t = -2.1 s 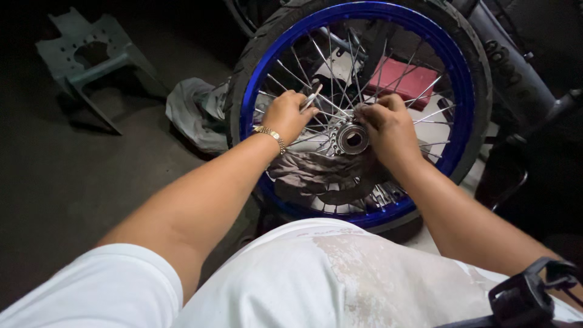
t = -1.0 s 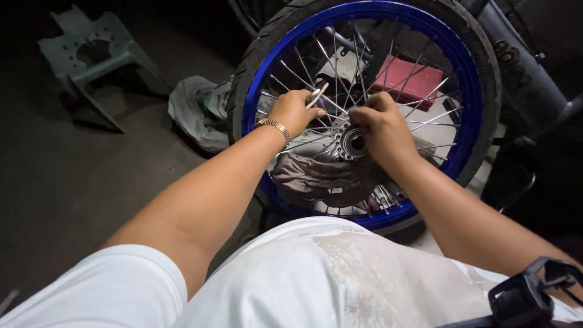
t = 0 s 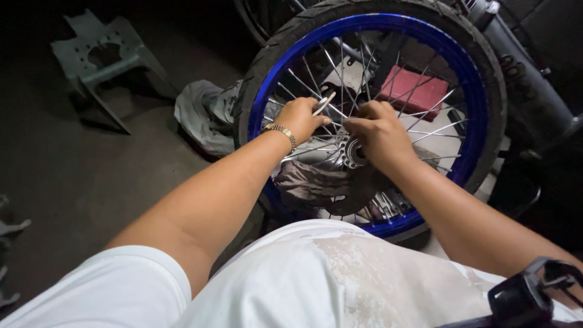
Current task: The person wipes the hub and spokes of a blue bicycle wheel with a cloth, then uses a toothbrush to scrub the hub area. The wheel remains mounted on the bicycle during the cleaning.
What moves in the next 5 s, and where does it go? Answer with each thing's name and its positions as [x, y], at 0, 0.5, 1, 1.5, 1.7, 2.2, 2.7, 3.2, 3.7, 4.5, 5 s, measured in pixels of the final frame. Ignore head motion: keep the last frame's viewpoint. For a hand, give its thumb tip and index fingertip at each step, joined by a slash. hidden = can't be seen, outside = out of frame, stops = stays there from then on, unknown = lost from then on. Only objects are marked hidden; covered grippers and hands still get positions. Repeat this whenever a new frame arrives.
grey-brown cloth rag: [339, 183] [342, 183] [331, 183] [334, 184] [332, 185] [339, 183] [342, 182] [328, 180] [332, 183] stops
right hand: [361, 137]/[346, 125] [387, 146]/[372, 133] [346, 144]/[327, 137] [370, 144]/[353, 135] [366, 152]/[343, 141] [363, 148]/[346, 139] [388, 139]/[372, 125] [336, 143]/[323, 143] [352, 144]/[336, 141] [348, 144]/[333, 141] [355, 146]/[343, 141]

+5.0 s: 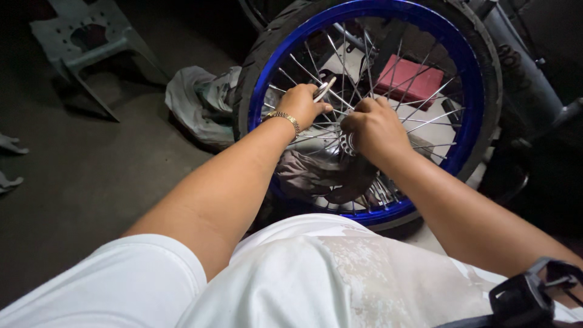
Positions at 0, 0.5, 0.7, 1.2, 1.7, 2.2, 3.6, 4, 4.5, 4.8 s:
grey-brown cloth rag: [335, 174] [351, 170] [346, 175] [333, 176] [352, 176] [347, 179] [355, 188] [352, 189] [353, 191] [336, 197]
right hand: [357, 134]/[344, 128] [407, 109]/[406, 98] [382, 124]/[373, 110] [344, 133]/[329, 129] [399, 129]/[388, 124] [388, 139]/[371, 116] [403, 142]/[395, 134] [386, 155]/[386, 133] [396, 140]/[399, 118] [371, 181]/[369, 156]

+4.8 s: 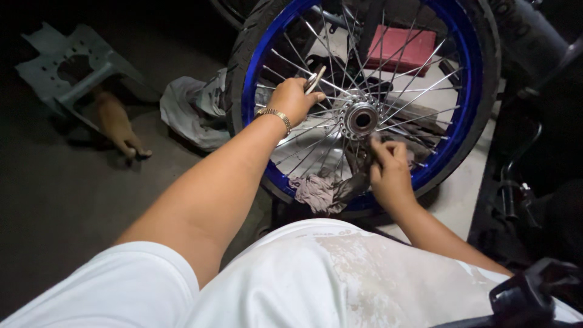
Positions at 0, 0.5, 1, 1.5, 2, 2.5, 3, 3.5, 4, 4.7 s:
grey-brown cloth rag: [344, 187] [344, 188] [345, 183] [335, 182] [342, 185] [357, 174] [365, 174] [357, 175] [346, 177] [336, 182]
metal wrenches: [312, 83] [314, 80] [313, 76] [297, 79] [302, 84] [301, 78] [303, 77] [301, 78] [297, 77] [292, 79]
left hand: [323, 97]/[310, 97] [326, 92]/[312, 94] [323, 89]/[311, 92] [309, 92]/[299, 94] [314, 96]/[303, 97] [316, 92]/[300, 98] [319, 91]/[304, 95] [315, 92]/[300, 97] [310, 91]/[299, 94] [305, 92]/[294, 94]
right hand: [377, 165]/[372, 140] [383, 132]/[387, 109] [385, 148]/[381, 130] [357, 155]/[360, 132] [372, 144]/[380, 118] [389, 139]/[389, 109] [384, 158]/[377, 131] [379, 138]/[382, 108] [370, 163]/[371, 136] [354, 167]/[352, 140]

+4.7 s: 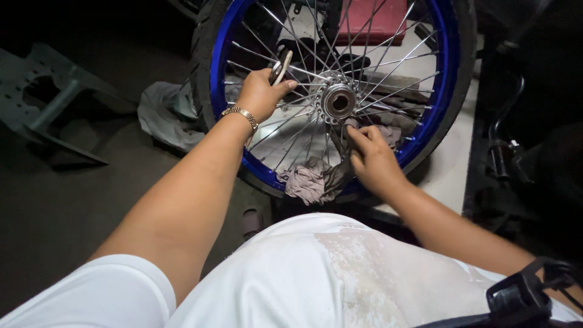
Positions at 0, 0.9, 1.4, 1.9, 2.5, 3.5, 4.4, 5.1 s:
grey-brown cloth rag: [337, 173] [336, 170] [331, 174] [338, 174] [322, 168] [319, 173] [320, 173] [322, 160]
right hand: [354, 156]/[349, 128] [365, 138]/[355, 117] [340, 140]/[337, 125] [355, 146]/[350, 136] [327, 140]/[312, 120] [328, 140]/[313, 119] [341, 158]/[325, 137] [326, 127]/[309, 105]

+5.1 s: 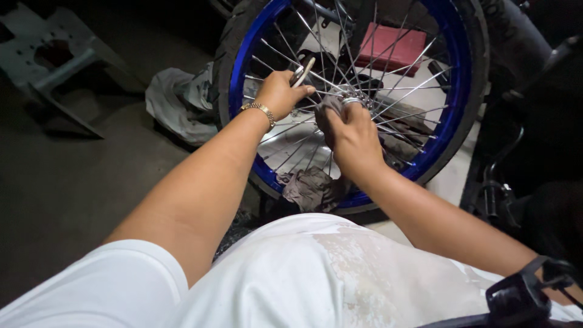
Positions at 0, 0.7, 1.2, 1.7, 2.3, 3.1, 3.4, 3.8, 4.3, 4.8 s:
grey-brown cloth rag: [332, 164] [330, 157] [321, 169] [336, 155] [338, 155] [371, 146] [359, 150] [387, 129] [383, 142] [368, 155]
right hand: [340, 133]/[327, 110] [332, 111]/[326, 86] [332, 156]/[324, 137] [353, 131]/[342, 102] [362, 113]/[347, 96] [433, 84]/[445, 70] [390, 92]/[394, 83] [435, 39]/[442, 27] [406, 73]/[409, 63] [388, 112]/[388, 103]

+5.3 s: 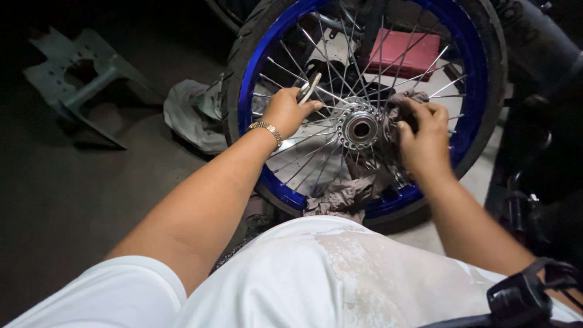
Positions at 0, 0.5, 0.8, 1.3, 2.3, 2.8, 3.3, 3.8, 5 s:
grey-brown cloth rag: [375, 169] [400, 151] [401, 158] [374, 174] [380, 182] [388, 174] [394, 158] [381, 162] [430, 148]
metal wrenches: [307, 91] [305, 92] [307, 91] [304, 91] [304, 92] [308, 93] [321, 90] [324, 89] [313, 88]
left hand: [321, 106]/[307, 108] [319, 106]/[306, 109] [321, 106]/[306, 110] [319, 105]/[304, 108] [319, 106]/[304, 109] [322, 105]/[309, 108] [332, 101]/[316, 101] [333, 98]/[318, 100] [328, 104]/[312, 108]
right hand: [406, 123]/[411, 100] [452, 94]/[450, 84] [437, 97]/[445, 83] [394, 124]/[396, 115] [429, 130]/[434, 116] [420, 127]/[416, 119] [425, 76]/[429, 48] [405, 113]/[400, 91] [488, 94]/[482, 76]

